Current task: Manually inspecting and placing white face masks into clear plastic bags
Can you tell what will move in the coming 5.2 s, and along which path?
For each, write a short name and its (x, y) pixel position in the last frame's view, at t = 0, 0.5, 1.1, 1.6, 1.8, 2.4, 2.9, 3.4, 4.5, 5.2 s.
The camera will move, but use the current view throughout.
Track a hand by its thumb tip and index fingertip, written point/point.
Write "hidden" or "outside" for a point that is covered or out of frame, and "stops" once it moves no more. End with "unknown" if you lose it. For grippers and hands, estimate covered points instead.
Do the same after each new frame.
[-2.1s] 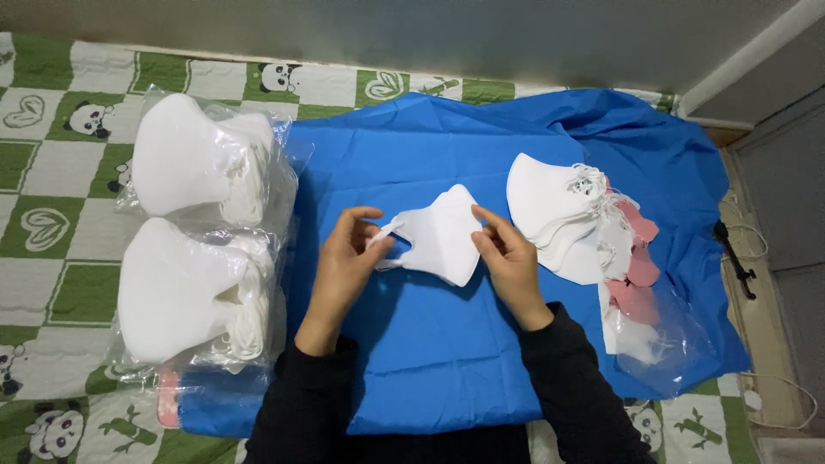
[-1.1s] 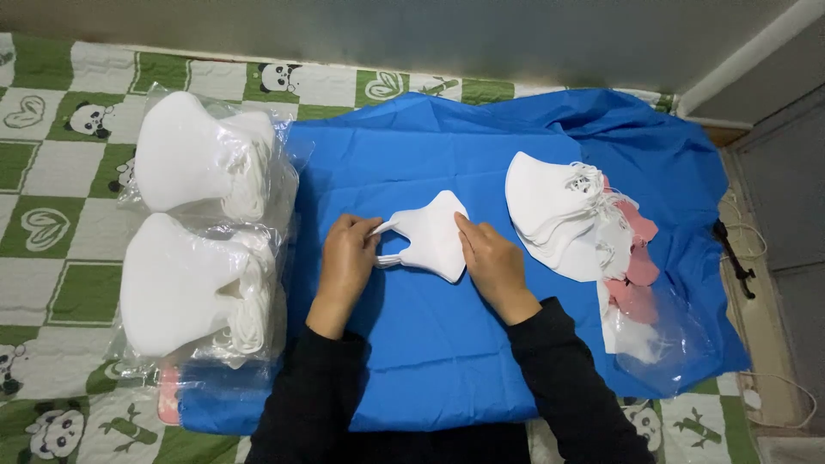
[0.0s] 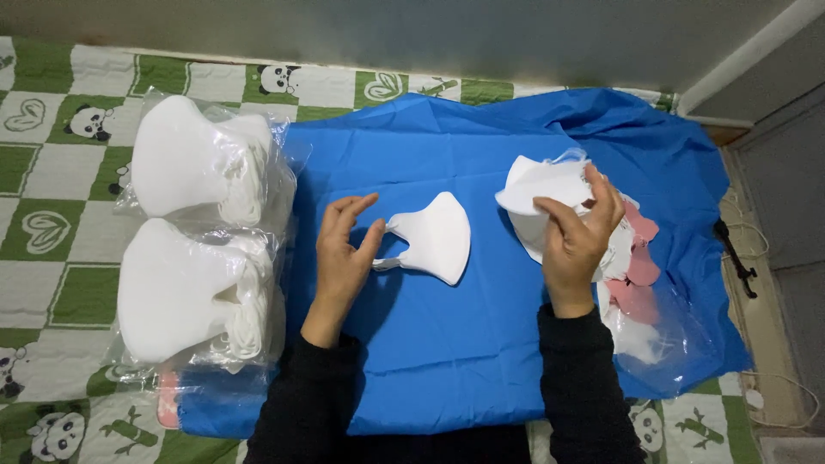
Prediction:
white face mask: (541, 188) (469, 286) (442, 235) (433, 235) (432, 236) (436, 238) (436, 238) (436, 238) hidden hidden
white face mask: hidden (540, 195) (540, 195) (540, 195) (540, 195) (540, 195) (540, 195) (546, 199) (436, 235) (433, 235)
left hand: (385, 223)/(377, 195) (433, 285)/(430, 245) (392, 241)/(387, 223) (384, 240)/(384, 218) (380, 242)/(383, 222) (391, 246)/(378, 218) (395, 245)/(377, 215) (393, 234)/(377, 206) (389, 236)/(384, 219) (380, 239)/(381, 218)
right hand: (554, 202)/(534, 199) (512, 274)/(497, 273) (475, 239)/(473, 209) (460, 237)/(462, 208) (458, 238)/(461, 209) (494, 222)/(507, 199) (513, 220)/(530, 200) (555, 203)/(537, 200) (467, 234)/(473, 204) (461, 229)/(462, 205)

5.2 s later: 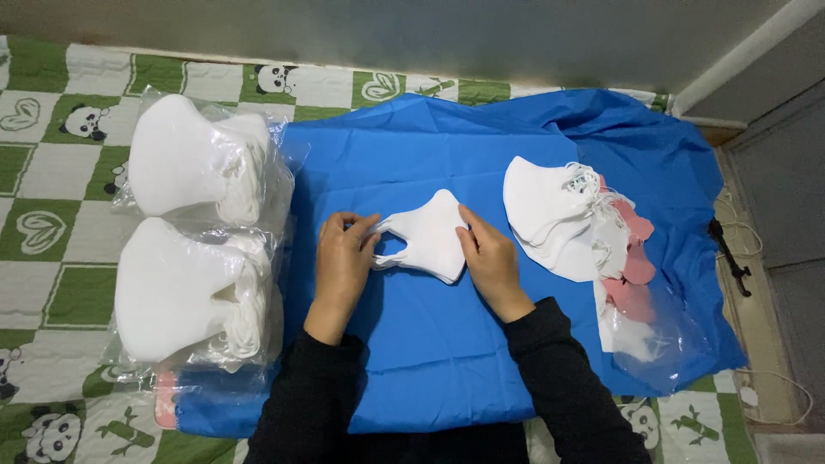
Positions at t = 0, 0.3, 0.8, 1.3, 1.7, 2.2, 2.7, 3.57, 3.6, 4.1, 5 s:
white face mask: (539, 197) (539, 197) (539, 197) (536, 189) (509, 207) (457, 249) (433, 235) stops
white face mask: hidden hidden hidden hidden hidden (537, 197) (537, 197) (537, 197) (537, 197) (537, 197) (488, 246)
left hand: (377, 239)/(378, 218) (377, 239)/(380, 224) (395, 244)/(372, 214) (398, 239)/(372, 214) (398, 232)/(377, 190) (415, 259)/(413, 238) (383, 237)/(383, 219) (376, 238)/(378, 222) (377, 239)/(378, 222) (391, 241)/(373, 213) (404, 242)/(382, 185)
right hand: (458, 229)/(459, 204) (457, 229)/(456, 209) (497, 220)/(521, 193) (532, 211)/(530, 198) (541, 219)/(528, 228) (485, 253)/(478, 224) (462, 232)/(467, 203) (454, 233)/(456, 208) (455, 233)/(456, 209) (505, 223)/(527, 197) (529, 243)/(527, 249)

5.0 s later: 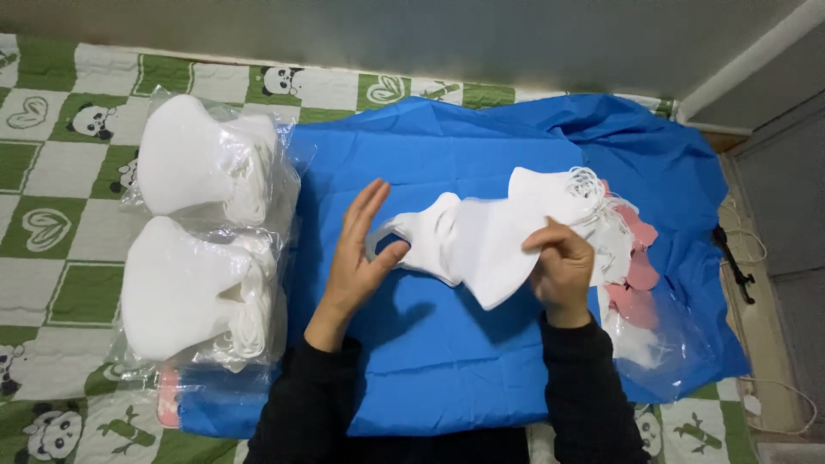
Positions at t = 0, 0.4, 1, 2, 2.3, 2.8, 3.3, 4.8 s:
white face mask: (494, 250) (458, 250) (437, 237) (439, 240) (439, 240) (439, 240) (439, 240) hidden
white face mask: (544, 197) (544, 197) (544, 197) (544, 197) (544, 197) (544, 196) (543, 197) (435, 243)
left hand: (411, 244)/(390, 187) (413, 260)/(413, 229) (383, 237)/(382, 221) (389, 242)/(379, 218) (394, 243)/(377, 215) (396, 243)/(379, 215) (395, 243)/(378, 216) (399, 237)/(397, 216)
right hand: (535, 248)/(533, 254) (493, 246)/(487, 217) (470, 231)/(470, 204) (488, 223)/(494, 204) (510, 229)/(532, 201) (530, 222)/(534, 210) (525, 224)/(534, 210) (460, 247)/(469, 210)

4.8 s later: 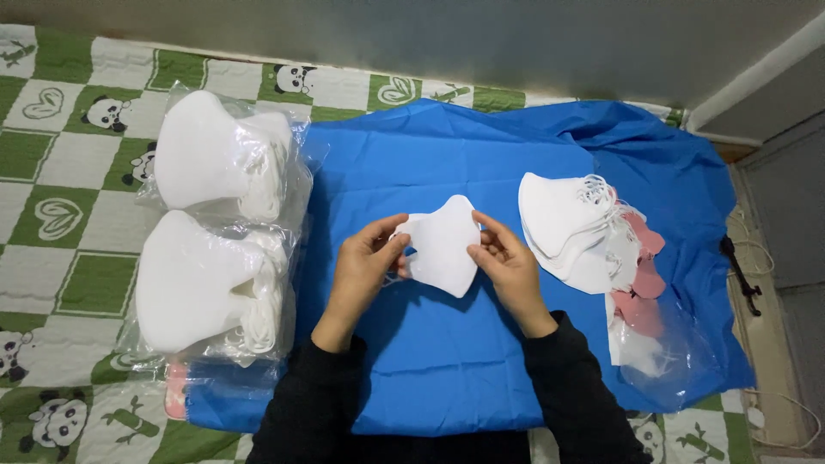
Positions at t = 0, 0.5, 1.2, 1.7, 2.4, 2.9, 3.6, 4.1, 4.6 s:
left hand: (408, 238)/(406, 217) (392, 238)/(393, 213) (392, 242)/(394, 223) (401, 240)/(390, 213) stops
right hand: (469, 250)/(478, 212) (474, 238)/(475, 217) (473, 240)/(475, 219) (521, 235)/(543, 212) (528, 235)/(546, 216) (529, 235)/(544, 212) (528, 236)/(543, 216) (533, 244)/(543, 216) (560, 229)/(551, 218)

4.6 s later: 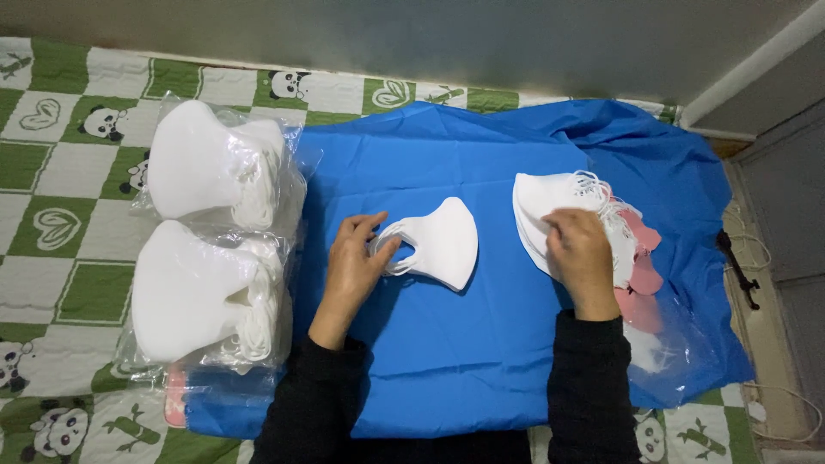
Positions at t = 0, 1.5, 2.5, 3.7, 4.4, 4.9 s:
white face mask: (548, 200) (437, 238) (443, 236) (443, 236) hidden hidden
white face mask: hidden (544, 206) (544, 206) (483, 291) (447, 238) (440, 239)
left hand: (399, 244)/(385, 216) (392, 240)/(389, 220) (396, 247)/(385, 213) (439, 290)/(420, 210) (393, 236)/(393, 221) (388, 244)/(390, 222)
right hand: (556, 226)/(547, 216) (465, 235)/(466, 210) (513, 241)/(534, 209) (528, 274)/(518, 274) (473, 239)/(478, 211) (459, 236)/(464, 209)

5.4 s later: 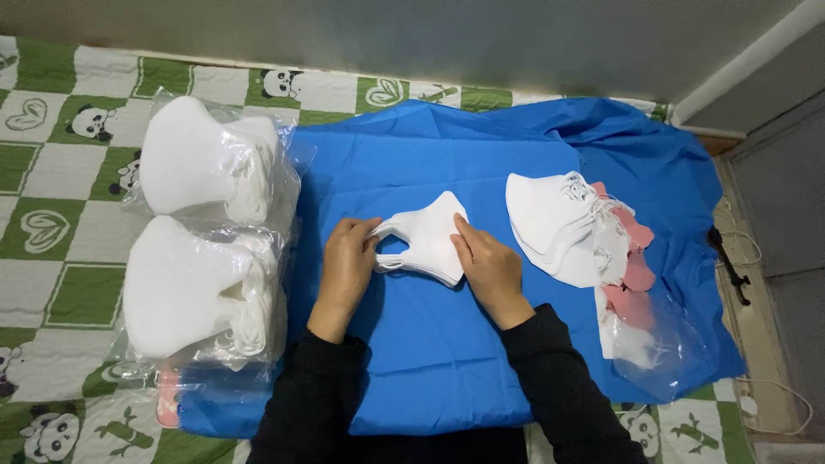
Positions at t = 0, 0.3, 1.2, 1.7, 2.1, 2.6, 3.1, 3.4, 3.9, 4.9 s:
white face mask: (540, 209) (540, 209) (545, 209) (471, 259) (452, 236) (435, 237) stops
white face mask: hidden hidden hidden (539, 207) (539, 207) (539, 207) (539, 207) (539, 207) (539, 207) (571, 202)
left hand: (377, 244)/(381, 222) (391, 248)/(378, 219) (379, 225)/(370, 200) (428, 270)/(417, 209) (392, 237)/(389, 216) (381, 243)/(380, 224) (378, 245)/(379, 228) (389, 247)/(375, 218) (389, 245)/(374, 217) (390, 240)/(378, 208)
right hand: (453, 236)/(456, 215) (495, 228)/(502, 206) (558, 214)/(545, 215) (527, 260)/(512, 257) (485, 233)/(481, 211) (466, 233)/(461, 210) (463, 234)/(454, 217) (502, 222)/(509, 202) (512, 230)/(531, 205) (569, 209)/(558, 208)

